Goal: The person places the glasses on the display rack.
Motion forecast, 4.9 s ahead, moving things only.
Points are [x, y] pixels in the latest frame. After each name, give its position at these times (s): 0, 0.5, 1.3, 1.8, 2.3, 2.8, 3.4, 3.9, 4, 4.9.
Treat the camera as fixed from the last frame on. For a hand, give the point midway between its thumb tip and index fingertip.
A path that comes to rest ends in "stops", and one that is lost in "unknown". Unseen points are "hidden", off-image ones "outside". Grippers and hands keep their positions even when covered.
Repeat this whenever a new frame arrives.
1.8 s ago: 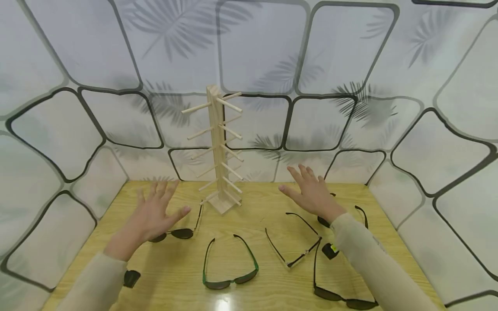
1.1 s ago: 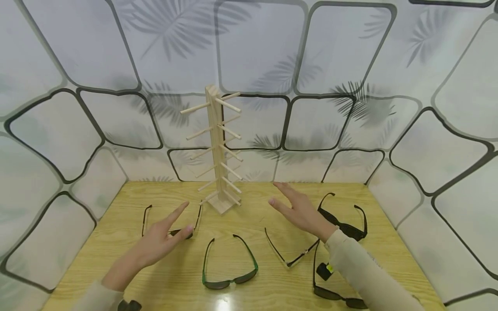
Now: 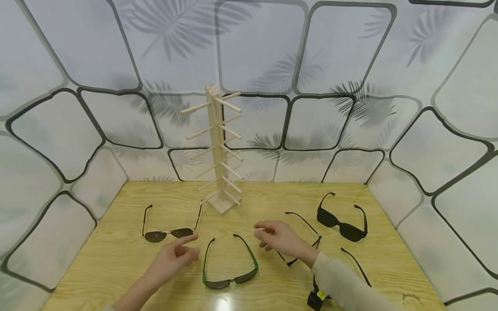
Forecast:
green-framed sunglasses: [231, 281] [231, 281] [231, 280] [232, 281] [233, 276] [236, 263] [238, 245] [240, 231] [240, 228] [238, 210]
left hand: [198, 243] [202, 253] [207, 259] [207, 260] [207, 256] [209, 243] [210, 228] [211, 217] [211, 215] [210, 201]
right hand: [254, 228] [250, 244] [248, 253] [248, 253] [249, 247] [252, 232] [254, 215] [255, 204] [254, 201] [252, 185]

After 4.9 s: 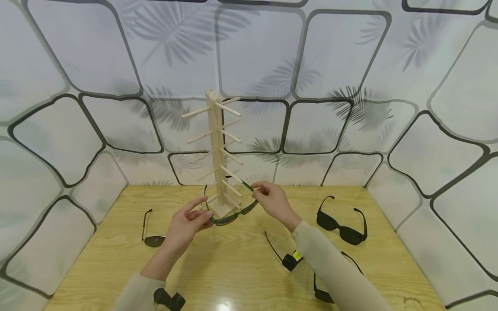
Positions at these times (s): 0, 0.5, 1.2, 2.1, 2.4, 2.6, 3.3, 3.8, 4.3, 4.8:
green-framed sunglasses: [238, 213] [240, 209] [239, 198] [242, 193] [240, 192] stops
left hand: [210, 204] [213, 200] [212, 194] [216, 192] [215, 191] [214, 192] [211, 192] [211, 191] [211, 191] [208, 200]
right hand: [252, 189] [254, 185] [249, 175] [251, 171] [248, 171] [246, 172] [245, 175] [245, 175] [249, 173] [258, 177]

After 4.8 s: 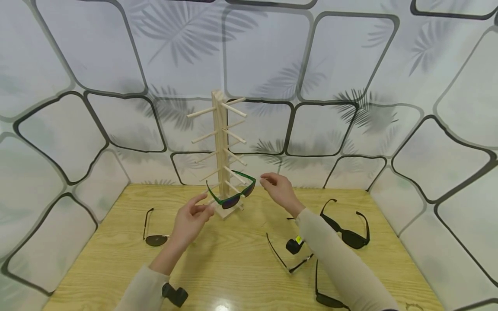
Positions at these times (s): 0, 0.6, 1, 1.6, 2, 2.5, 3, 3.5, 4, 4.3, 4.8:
thin-framed clear eyeglasses: [305, 260] [305, 260] [305, 260] [305, 260] [305, 260] [305, 260] [308, 257] [308, 255] [306, 252] [302, 249] [295, 238]
left hand: [210, 200] [222, 223] [240, 234] [264, 253] [273, 257] [279, 260] [285, 264] [285, 262] [283, 259] [280, 254] [275, 241]
right hand: [260, 178] [283, 193] [297, 205] [309, 223] [313, 229] [313, 235] [313, 237] [313, 236] [312, 235] [310, 232] [307, 220]

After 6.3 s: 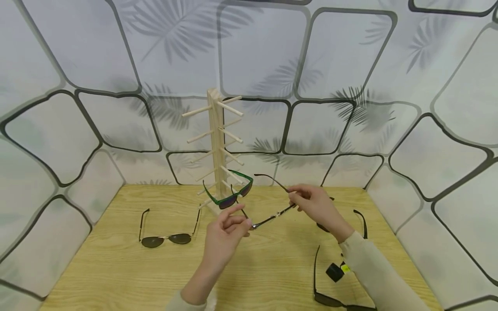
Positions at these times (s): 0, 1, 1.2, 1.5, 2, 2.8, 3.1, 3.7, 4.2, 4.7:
thin-framed clear eyeglasses: [276, 215] [254, 199] [251, 197] [247, 193] [242, 186] [240, 179] stops
left hand: [249, 213] [226, 197] [222, 194] [219, 190] [214, 184] [212, 179] [212, 180] [211, 180] stops
right hand: [288, 193] [267, 178] [263, 175] [259, 172] [255, 168] [252, 161] [251, 161] [249, 163] [249, 164] [255, 163]

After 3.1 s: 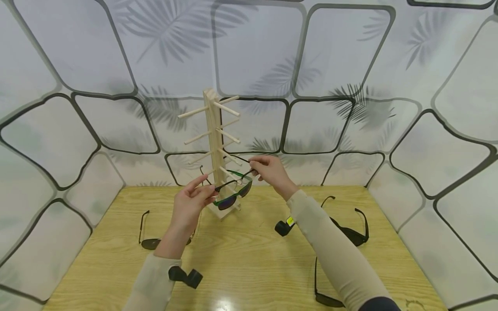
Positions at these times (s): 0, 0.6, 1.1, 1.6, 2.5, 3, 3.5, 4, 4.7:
left hand: [210, 181] [210, 181] [211, 182] [209, 184] [230, 221] [259, 238] [285, 262] [305, 278] [315, 284]
right hand: [250, 161] [248, 163] [248, 164] [254, 163] [301, 186] [325, 209] [351, 233] [364, 250] [363, 273]

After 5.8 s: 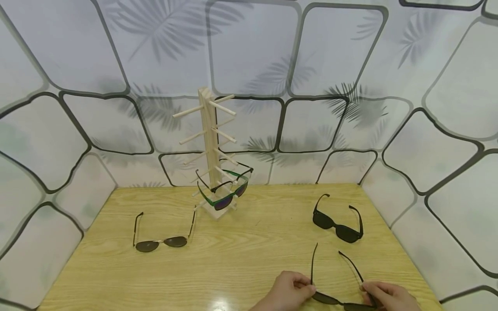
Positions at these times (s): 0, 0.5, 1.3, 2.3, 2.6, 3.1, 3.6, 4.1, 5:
dark slim-framed sunglasses: [342, 304] [338, 296] [321, 267] [296, 231] [292, 223] [280, 214] [270, 205] [258, 193] [246, 174]
left hand: [315, 287] [309, 285] [297, 263] [271, 232] [264, 224] [252, 218] [242, 213] [228, 198] [216, 180]
right hand: [358, 284] [356, 275] [342, 243] [318, 206] [312, 202] [300, 198] [288, 188] [275, 176] [260, 157]

